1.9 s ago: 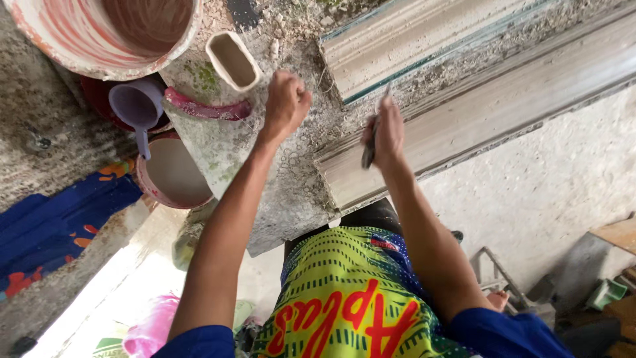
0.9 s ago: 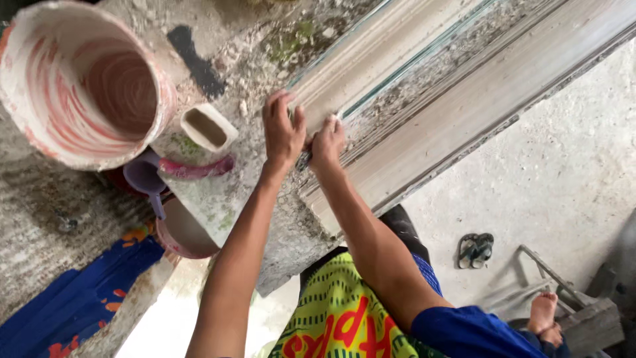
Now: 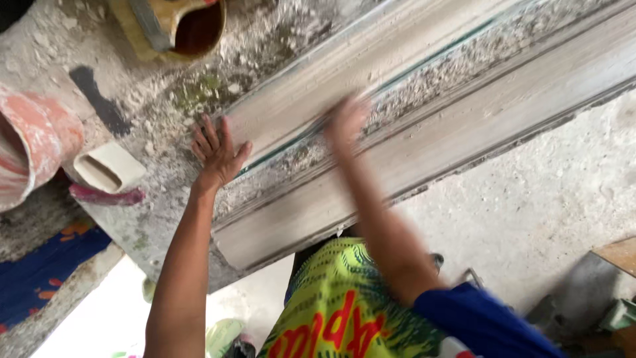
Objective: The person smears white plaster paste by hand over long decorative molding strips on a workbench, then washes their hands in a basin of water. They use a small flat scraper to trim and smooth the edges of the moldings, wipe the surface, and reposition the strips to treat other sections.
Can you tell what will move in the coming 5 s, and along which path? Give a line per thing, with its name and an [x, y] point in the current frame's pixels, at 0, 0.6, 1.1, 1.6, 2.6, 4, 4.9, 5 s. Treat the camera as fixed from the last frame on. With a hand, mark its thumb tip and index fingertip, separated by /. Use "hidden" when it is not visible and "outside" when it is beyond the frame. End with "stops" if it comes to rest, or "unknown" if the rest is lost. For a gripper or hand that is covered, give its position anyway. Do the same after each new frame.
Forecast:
small flat metal scraper: [336, 115] [298, 133] outside outside outside [529, 0] outside outside
left hand: [250, 146]/[222, 118] [249, 136]/[217, 107] [394, 51]/[359, 11] [385, 59]/[350, 25] [382, 42]/[341, 18] outside outside outside
right hand: [359, 84]/[358, 90] [323, 97]/[336, 96] outside outside outside outside outside outside

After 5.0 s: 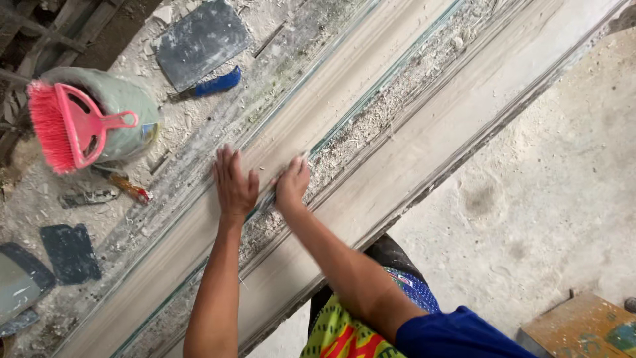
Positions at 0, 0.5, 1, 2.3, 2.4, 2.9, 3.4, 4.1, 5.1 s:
small flat metal scraper: [285, 183] [322, 143] [394, 62] [382, 86] [392, 70] outside [448, 14] outside [425, 46]
left hand: [253, 171]/[234, 152] [266, 159]/[250, 137] [260, 164]/[238, 144] [358, 68]/[334, 41] [357, 68]/[334, 41] [352, 75]/[329, 53] [345, 79]/[322, 59] [345, 78]/[319, 55] [337, 89]/[310, 66]
right hand: [310, 132]/[312, 134] [333, 101]/[327, 115] [398, 22]/[388, 41] [401, 28]/[398, 35] [403, 30]/[396, 39] outside outside outside [455, 12]/[438, 17]

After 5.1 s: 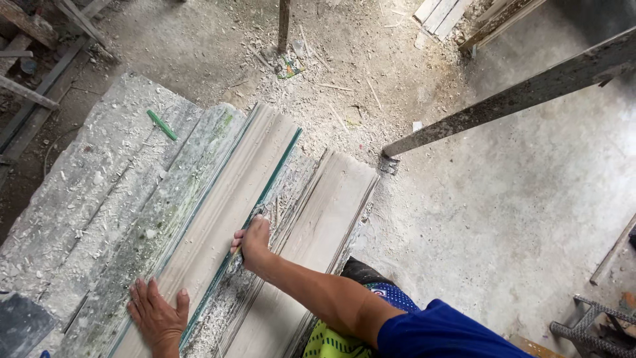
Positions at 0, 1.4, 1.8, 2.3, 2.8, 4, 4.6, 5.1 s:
small flat metal scraper: [245, 239] [272, 163] [233, 210] [208, 232] outside outside outside [226, 248]
left hand: [183, 290]/[151, 279] [259, 318]/[238, 331] [243, 304]/[222, 316] outside outside outside outside outside
right hand: [260, 208]/[251, 211] [273, 173]/[264, 170] [244, 217]/[236, 213] [214, 238]/[212, 226] outside outside outside [208, 262]/[210, 251]

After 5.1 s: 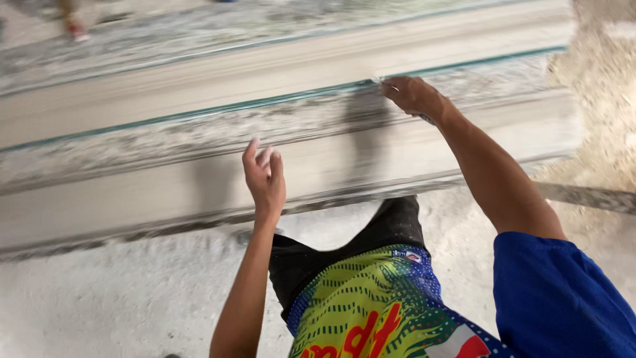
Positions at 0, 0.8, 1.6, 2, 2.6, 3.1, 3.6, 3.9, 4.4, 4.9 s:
small flat metal scraper: [399, 95] [544, 97] [533, 85] [529, 70] [519, 70] [531, 64] [555, 127] [542, 82] outside outside
left hand: [277, 157]/[257, 142] [537, 79]/[516, 28] [504, 96]/[489, 49] [493, 100]/[484, 52] [490, 95]/[490, 43] [493, 91]/[491, 43] [459, 45]/[440, 19] [460, 48]/[441, 28] [457, 54]/[443, 37] [485, 44]/[471, 31]
right hand: [380, 88]/[381, 86] [552, 73]/[533, 76] [543, 62]/[520, 72] [541, 64]/[517, 73] [527, 65]/[509, 72] [540, 51]/[515, 62] [556, 120]/[547, 118] [546, 111]/[542, 90] outside outside

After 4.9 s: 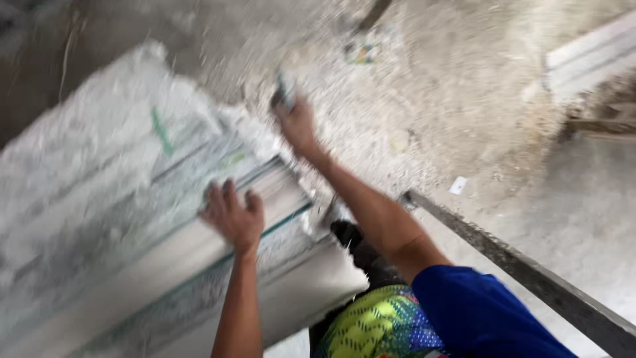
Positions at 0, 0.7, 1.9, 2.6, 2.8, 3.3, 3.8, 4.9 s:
small flat metal scraper: [285, 92] [281, 84] [289, 81] [273, 104] [291, 103] [299, 119] [371, 198] [322, 127]
left hand: [250, 191]/[231, 182] [252, 185]/[230, 172] [250, 187]/[228, 174] [250, 188]/[229, 175] [249, 188]/[230, 175] [248, 188]/[227, 174] [244, 191]/[217, 178] [225, 214]/[177, 204]
right hand: [272, 99]/[275, 94] [268, 80]/[269, 78] [267, 83]/[272, 95] [267, 107]/[268, 98] [276, 110]/[277, 109] [295, 125]/[299, 116] [353, 224]/[364, 200] [338, 136]/[346, 125]

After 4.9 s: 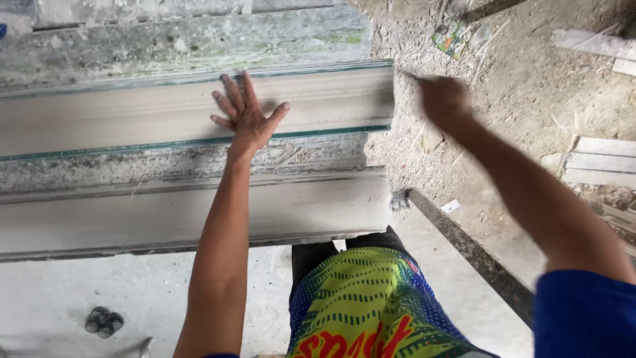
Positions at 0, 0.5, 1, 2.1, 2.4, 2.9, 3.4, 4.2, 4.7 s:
small flat metal scraper: [419, 81] [377, 76] [458, 82] [359, 64] [352, 63] [70, 79] [311, 57] outside [150, 76]
left hand: [292, 109]/[244, 74] [292, 108]/[243, 72] [288, 109]/[242, 73] [232, 117]/[162, 116] [238, 113]/[160, 111] [213, 125]/[157, 104] [79, 114]/[3, 113] [50, 137]/[6, 114] outside
right hand: [431, 96]/[441, 91] [372, 81]/[365, 64] [460, 90]/[455, 74] [356, 70]/[356, 65] [351, 72]/[349, 62] [76, 86]/[98, 83] [303, 70]/[316, 58] outside [144, 88]/[159, 71]

